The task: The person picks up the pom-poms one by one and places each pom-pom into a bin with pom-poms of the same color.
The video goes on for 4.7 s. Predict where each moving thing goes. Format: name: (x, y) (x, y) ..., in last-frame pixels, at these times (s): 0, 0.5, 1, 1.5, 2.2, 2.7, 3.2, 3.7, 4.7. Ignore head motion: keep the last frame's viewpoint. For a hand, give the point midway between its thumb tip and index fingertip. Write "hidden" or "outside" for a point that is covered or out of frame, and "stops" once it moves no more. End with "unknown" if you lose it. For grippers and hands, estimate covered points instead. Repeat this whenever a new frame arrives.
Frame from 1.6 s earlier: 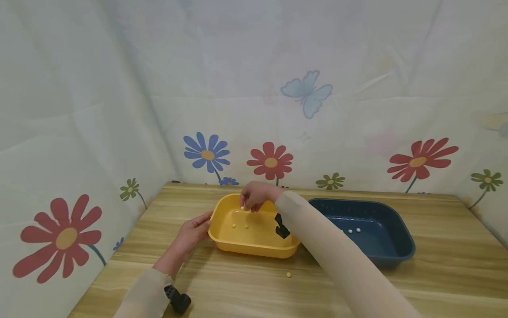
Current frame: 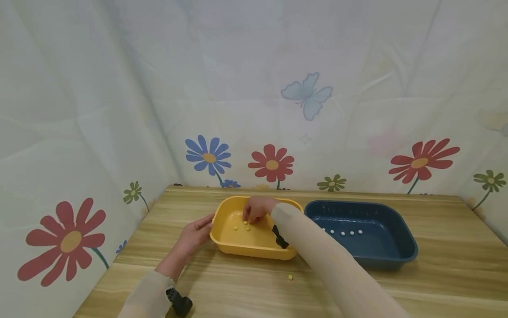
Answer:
small yellow pom-pom: (291, 277) (291, 277) (291, 277) (291, 277) (291, 277) (290, 276) (290, 277) (285, 269) (256, 201)
right hand: (243, 220) (236, 206) (259, 215) (281, 242) (287, 273) (287, 276) (286, 277) (281, 267) (252, 203)

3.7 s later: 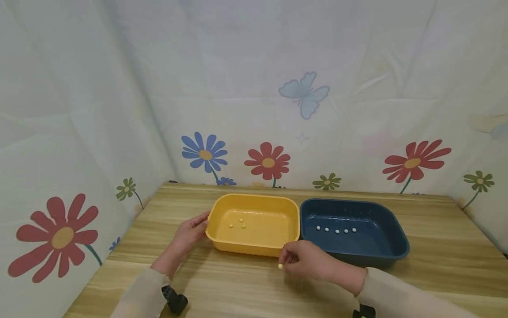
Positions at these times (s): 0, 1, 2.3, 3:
small yellow pom-pom: (280, 266) (252, 198) (234, 209) (236, 218)
right hand: (277, 265) (248, 201) (232, 209) (233, 217)

